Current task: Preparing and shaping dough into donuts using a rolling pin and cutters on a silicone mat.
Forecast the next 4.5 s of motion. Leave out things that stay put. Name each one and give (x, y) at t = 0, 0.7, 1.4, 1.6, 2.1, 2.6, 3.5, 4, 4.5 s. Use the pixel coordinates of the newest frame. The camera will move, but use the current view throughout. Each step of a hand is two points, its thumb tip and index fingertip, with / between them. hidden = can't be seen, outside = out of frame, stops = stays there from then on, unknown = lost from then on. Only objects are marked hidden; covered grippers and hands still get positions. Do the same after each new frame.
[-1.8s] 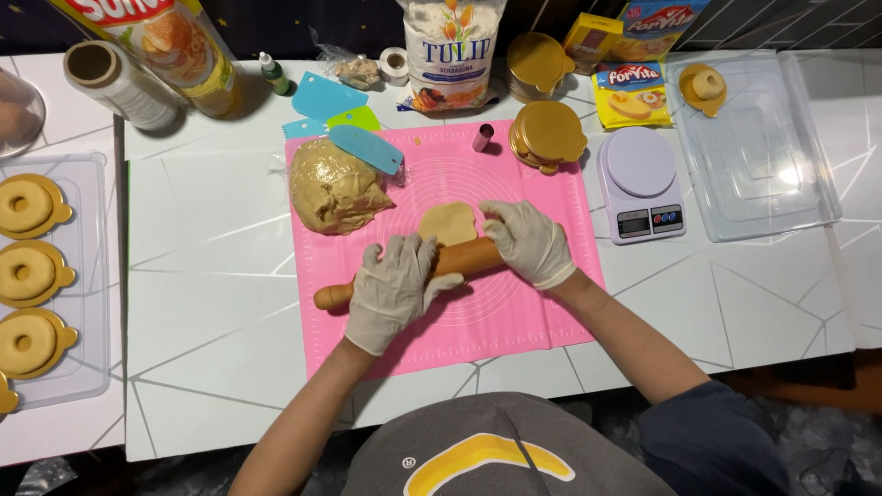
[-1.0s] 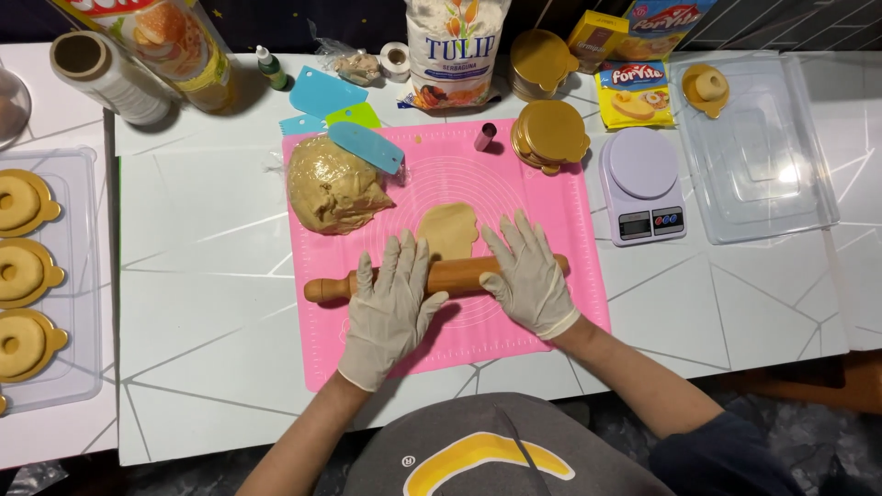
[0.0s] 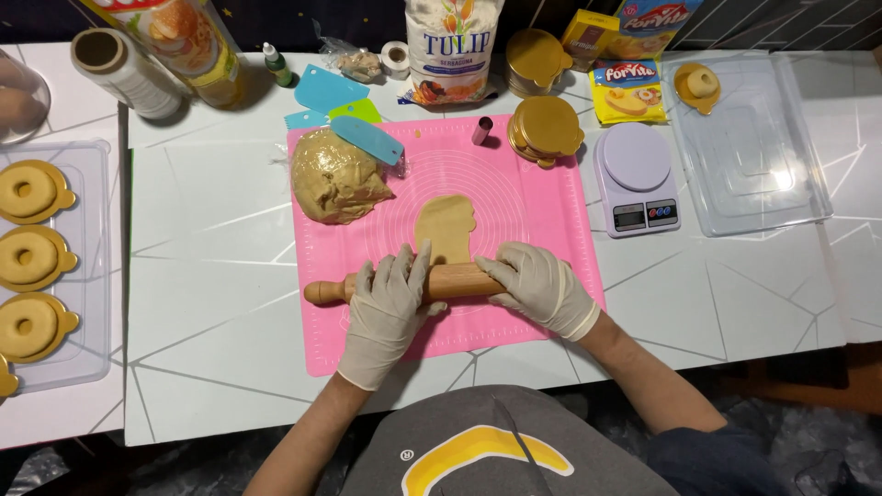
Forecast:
wooden rolling pin: (437, 282) (235, 197) (236, 220) (259, 209) stops
small piece of dough: (446, 238) (442, 240) (444, 252) (439, 261) (465, 230) (448, 237) (464, 220) (457, 216) (446, 224)
left hand: (444, 306)/(428, 242) (270, 214)/(223, 221) (256, 207)/(186, 196) (346, 206)/(329, 180) (444, 219)/(442, 221) (447, 219)/(447, 220) (492, 226)/(497, 211) (453, 230)/(452, 218) (472, 243)/(445, 196)
right hand: (490, 298)/(482, 259) (444, 211)/(448, 181) (442, 233)/(443, 228) (429, 247)/(430, 241) (472, 193)/(474, 184) (425, 276)/(435, 195) (473, 212)/(461, 208) (464, 209)/(468, 194) (451, 232)/(457, 223)

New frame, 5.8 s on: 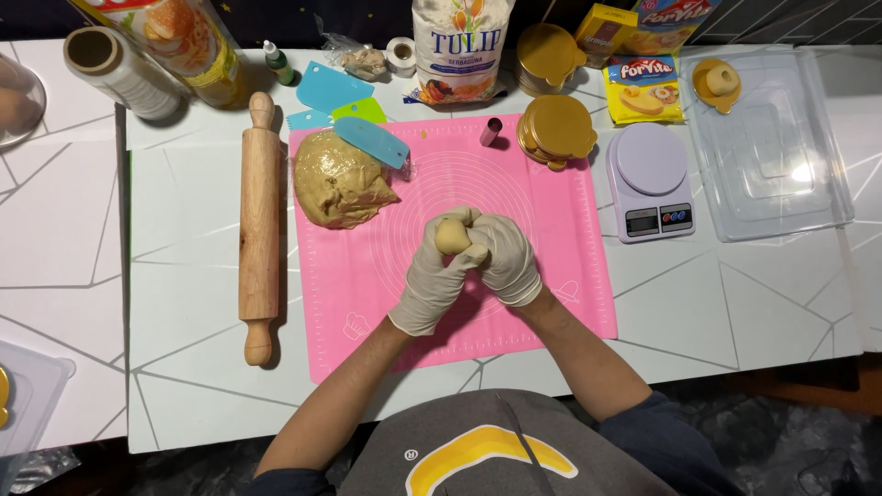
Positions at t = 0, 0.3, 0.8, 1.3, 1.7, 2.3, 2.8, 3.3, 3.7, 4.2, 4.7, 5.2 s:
small piece of dough: (452, 236) (408, 225) (454, 225) (455, 229) (452, 222) (454, 231) stops
left hand: (490, 249)/(462, 207) (441, 220)/(432, 206) (465, 262)/(440, 190) (448, 234)/(437, 186) (455, 239)/(429, 204) (459, 251)/(449, 204) (467, 262)/(441, 209) (435, 258)/(427, 215) (436, 247)/(427, 215) (465, 260)/(452, 221) (463, 253)/(459, 207) (432, 228)/(424, 219)
right hand: (460, 252)/(464, 240) (428, 259)/(430, 242) (440, 256)/(455, 195) (455, 241)/(460, 216) (459, 235)/(462, 213) (485, 228)/(474, 211) (474, 245)/(470, 206) (447, 268)/(445, 220) (450, 250)/(455, 209) (466, 242)/(462, 216) (467, 246)/(468, 228) (450, 252)/(463, 208)

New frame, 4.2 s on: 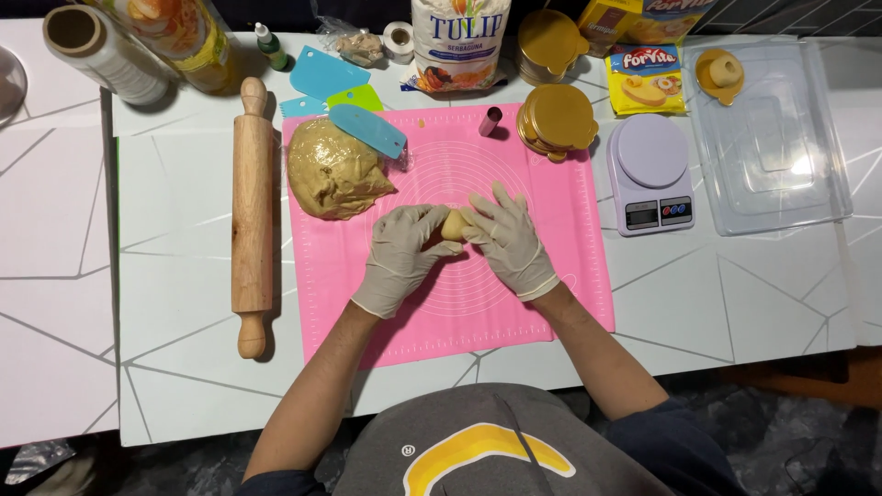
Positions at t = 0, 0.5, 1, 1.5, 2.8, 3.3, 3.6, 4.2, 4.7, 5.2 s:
left hand: (465, 253)/(452, 213) (463, 246)/(460, 200) (432, 220)/(424, 211) (457, 243)/(437, 200) (402, 226)/(408, 196) (400, 231)/(414, 200) (450, 242)/(444, 205) (421, 235)/(413, 194) (418, 235)/(414, 195) (422, 244)/(421, 195)
right hand: (466, 234)/(462, 208) (467, 239)/(468, 221) (449, 245)/(464, 200) (447, 251)/(456, 204) (442, 245)/(437, 209) (432, 261)/(427, 221) (480, 231)/(476, 199) (450, 254)/(458, 207) (441, 256)/(438, 214) (435, 261)/(433, 218)

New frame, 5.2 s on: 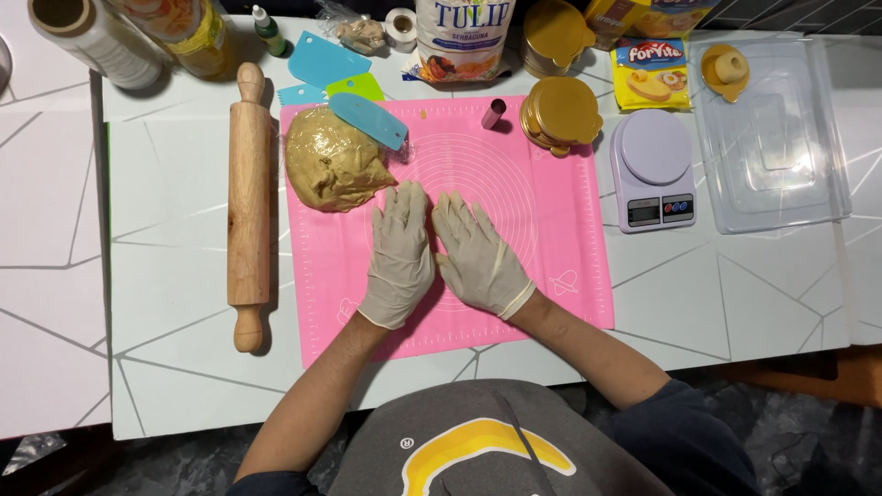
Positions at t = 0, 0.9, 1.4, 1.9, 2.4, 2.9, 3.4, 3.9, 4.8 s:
left hand: (421, 238)/(420, 188) (443, 247)/(451, 202) (438, 250)/(439, 201) (436, 255)/(448, 214) (468, 245)/(446, 188) (454, 242)/(441, 194) (411, 243)/(425, 202) (432, 256)/(449, 211) (441, 243)/(460, 199)
right hand: (434, 256)/(432, 211) (456, 263)/(458, 221) (457, 263)/(460, 218) (456, 234)/(450, 199) (461, 236)/(461, 192) (464, 235)/(461, 193) (433, 259)/(434, 214) (459, 253)/(456, 212) (461, 271)/(460, 229)

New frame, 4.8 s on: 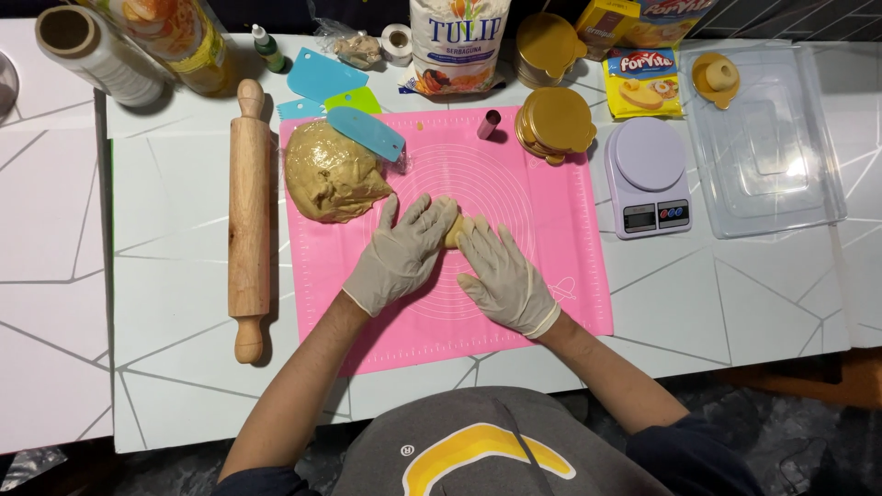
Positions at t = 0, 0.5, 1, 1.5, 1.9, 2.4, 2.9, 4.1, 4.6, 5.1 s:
left hand: (439, 251)/(457, 208) (435, 279)/(454, 237) (447, 253)/(447, 234) (526, 263)/(509, 282) (507, 245)/(502, 265) (489, 243)/(488, 269) (492, 251)/(493, 264) (503, 252)/(496, 269) (497, 253)/(488, 268) (477, 233)/(476, 215)
right hand: (459, 278)/(458, 237) (461, 243)/(458, 205) (462, 256)/(460, 202) (575, 289)/(545, 204) (590, 286)/(538, 203) (578, 299)/(548, 205) (589, 276)/(568, 193) (498, 316)/(490, 215) (511, 286)/(484, 222) (467, 267)/(474, 290)

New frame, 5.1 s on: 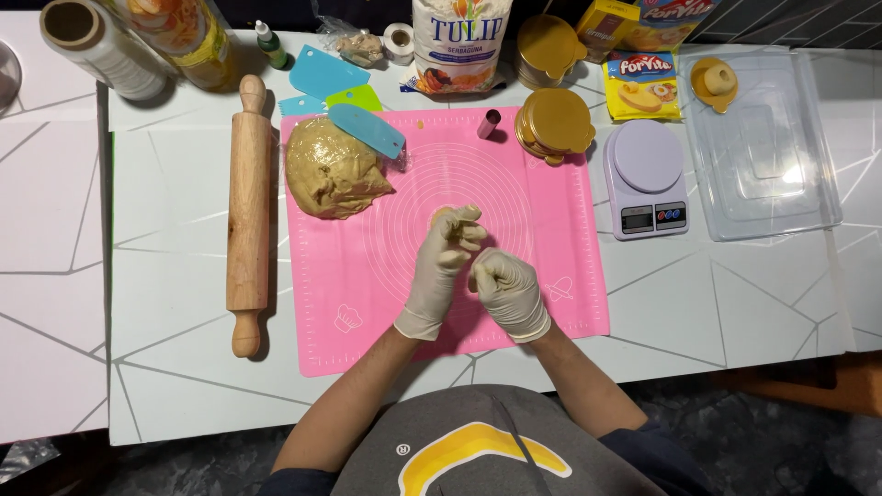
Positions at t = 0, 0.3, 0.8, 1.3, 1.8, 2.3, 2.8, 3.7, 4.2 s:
left hand: (476, 230)/(475, 213) (485, 241)/(449, 189) (468, 283)/(418, 172) (463, 277)/(482, 194) (449, 230)/(447, 184) (414, 254)/(417, 208) (417, 255)/(423, 207) (422, 257)/(419, 200) (430, 269)/(441, 222)
right hand: (466, 265)/(472, 288) (472, 264)/(459, 267) (449, 296)/(451, 307) (495, 229)/(492, 251) (485, 227)/(472, 226) (432, 252)/(431, 216) (436, 254)/(433, 216) (452, 260)/(450, 221) (450, 248)/(443, 209)

